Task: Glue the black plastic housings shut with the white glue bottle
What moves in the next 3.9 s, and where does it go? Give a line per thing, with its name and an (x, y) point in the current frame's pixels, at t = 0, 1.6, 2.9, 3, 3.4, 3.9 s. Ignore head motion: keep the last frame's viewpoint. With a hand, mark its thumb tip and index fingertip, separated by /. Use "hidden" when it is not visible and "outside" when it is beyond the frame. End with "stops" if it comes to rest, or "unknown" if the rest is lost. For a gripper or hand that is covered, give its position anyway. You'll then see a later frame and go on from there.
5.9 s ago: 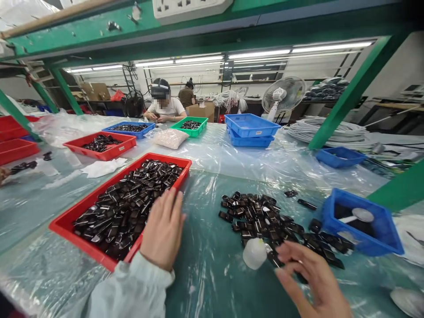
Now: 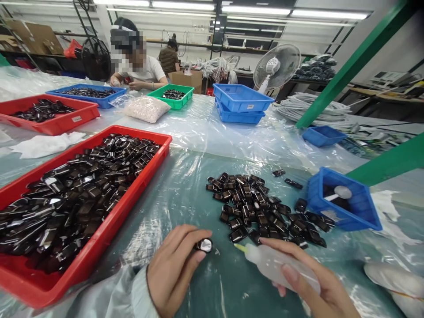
white glue bottle: hidden (244, 240) (244, 240) (244, 240) (250, 243) (261, 241)
black plastic housing: (203, 246) (215, 271) hidden hidden hidden hidden
left hand: (200, 249)/(212, 236) (212, 275)/(227, 260) (129, 183)/(95, 153) (149, 190)/(134, 164) (228, 229)/(226, 206) (214, 224)/(212, 228)

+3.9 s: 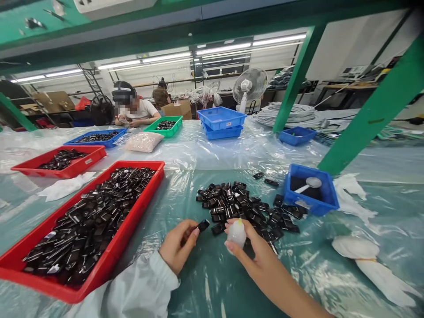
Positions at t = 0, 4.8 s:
black plastic housing: (202, 226) (201, 259)
left hand: (200, 229)/(202, 234) (198, 261)/(207, 245)

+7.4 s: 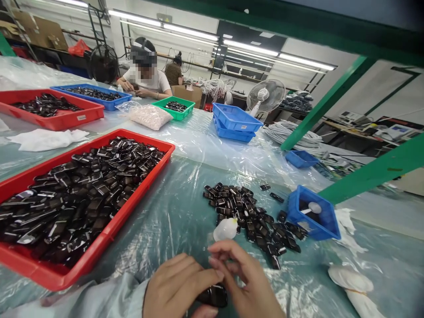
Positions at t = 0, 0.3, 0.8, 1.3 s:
left hand: (221, 313)/(223, 278) (221, 306)/(222, 274) (220, 302)/(224, 274) unknown
right hand: (215, 257)/(209, 255) (236, 284)/(234, 289) (227, 285)/(226, 281) (248, 248)/(250, 238)

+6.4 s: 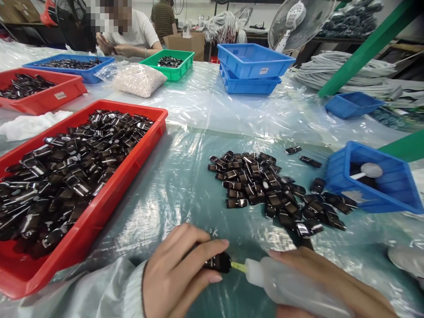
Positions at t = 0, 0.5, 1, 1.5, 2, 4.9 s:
black plastic housing: (217, 262) (219, 268) (205, 239) (185, 224) (189, 233) hidden
tied white cloth bundle: (409, 261) (409, 261) (409, 261) (409, 261) (409, 261) outside
left hand: (217, 269)/(227, 244) (217, 273)/(228, 249) (201, 243)/(213, 225) (187, 228)/(199, 212) (189, 239)/(202, 221) unknown

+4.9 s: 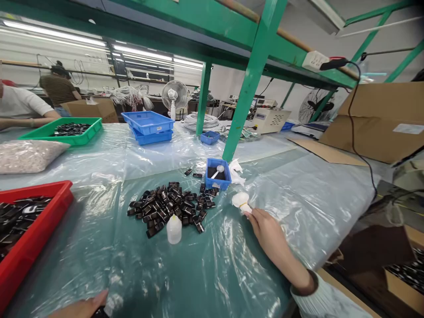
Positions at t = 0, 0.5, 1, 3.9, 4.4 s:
tied white cloth bundle: (242, 202) (245, 208) (251, 204) (223, 221) (223, 221)
right hand: (243, 213)/(245, 216) (255, 211)/(252, 211) (250, 213)/(252, 219) (244, 172)/(243, 169) (230, 167)/(229, 164)

